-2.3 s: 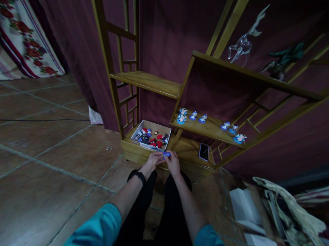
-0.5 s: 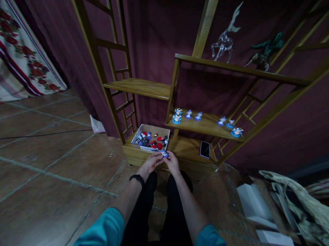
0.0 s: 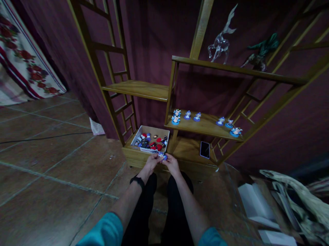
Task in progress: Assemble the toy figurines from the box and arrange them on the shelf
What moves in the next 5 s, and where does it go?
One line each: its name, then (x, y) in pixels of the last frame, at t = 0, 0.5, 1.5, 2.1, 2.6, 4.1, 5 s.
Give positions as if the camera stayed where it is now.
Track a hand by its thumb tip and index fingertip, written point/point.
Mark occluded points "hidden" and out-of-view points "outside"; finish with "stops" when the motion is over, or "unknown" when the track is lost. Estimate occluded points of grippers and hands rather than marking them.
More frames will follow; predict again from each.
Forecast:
right hand: (162, 161)/(164, 154) (163, 161)/(165, 154) (169, 154)/(168, 155) (168, 156)/(168, 155) (168, 156)/(167, 156) (166, 157)/(167, 155) (165, 158)/(166, 153)

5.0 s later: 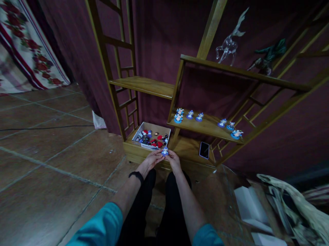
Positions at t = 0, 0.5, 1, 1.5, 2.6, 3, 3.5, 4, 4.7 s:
small purple and white figurine: (165, 151) (165, 152) (165, 153) (165, 153) (165, 151) (165, 151) (167, 151) (167, 150) (172, 153)
left hand: (163, 156)/(163, 150) (163, 157)/(163, 151) (163, 157)/(164, 149) (162, 156)/(163, 150) (165, 156)/(165, 153) (166, 156)/(163, 153) (165, 156)/(165, 150) (166, 156)/(167, 152) (171, 159)/(172, 154)
right hand: (166, 155)/(167, 151) (165, 156)/(167, 150) (165, 157)/(167, 150) (165, 156)/(167, 150) (167, 154)/(168, 151) (167, 155)/(166, 151) (167, 156)/(169, 152) (169, 156)/(170, 153) (175, 156)/(174, 153)

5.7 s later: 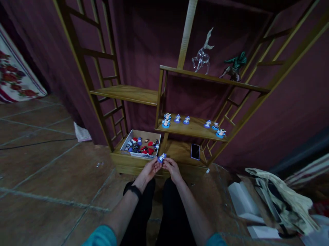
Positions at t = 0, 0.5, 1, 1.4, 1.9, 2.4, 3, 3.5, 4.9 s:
small purple and white figurine: (162, 159) (164, 157) (167, 159) (167, 161) (166, 162) (168, 161) (168, 162) (168, 161) (166, 159)
left hand: (158, 158)/(159, 160) (160, 159)/(161, 159) (164, 163)/(163, 157) (163, 166)/(163, 156) (163, 166)/(163, 156) (163, 162)/(164, 160) (164, 163)/(164, 163) stops
right hand: (165, 161)/(164, 159) (173, 163)/(172, 159) (170, 161)/(170, 156) (167, 164)/(168, 158) (166, 165)/(167, 160) (169, 163)/(169, 158) (169, 163)/(169, 158) (171, 161)/(171, 156) (170, 162)/(169, 159)

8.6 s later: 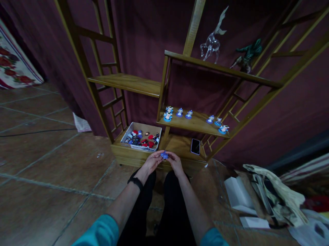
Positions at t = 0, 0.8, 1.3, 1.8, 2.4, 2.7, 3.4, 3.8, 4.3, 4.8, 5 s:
small purple and white figurine: (164, 156) (164, 153) (165, 152) (164, 151) (165, 155) (168, 156) (170, 159) (169, 160) (170, 161) (168, 166) (168, 165)
left hand: (163, 158)/(164, 151) (163, 157)/(164, 152) (164, 158)/(165, 153) (165, 158)/(163, 152) (164, 161)/(165, 150) (163, 161)/(169, 153) (162, 162)/(169, 155) (162, 163)/(169, 156) (163, 163)/(170, 157) (162, 166)/(169, 162) (161, 167)/(169, 162)
right hand: (167, 158)/(166, 153) (167, 156)/(168, 151) (166, 157)/(166, 152) (166, 157)/(165, 154) (166, 159)/(165, 154) (167, 159)/(167, 153) (170, 163)/(167, 153) (169, 163)/(167, 154) (169, 164)/(167, 154) (170, 168)/(166, 157) (170, 168)/(166, 157)

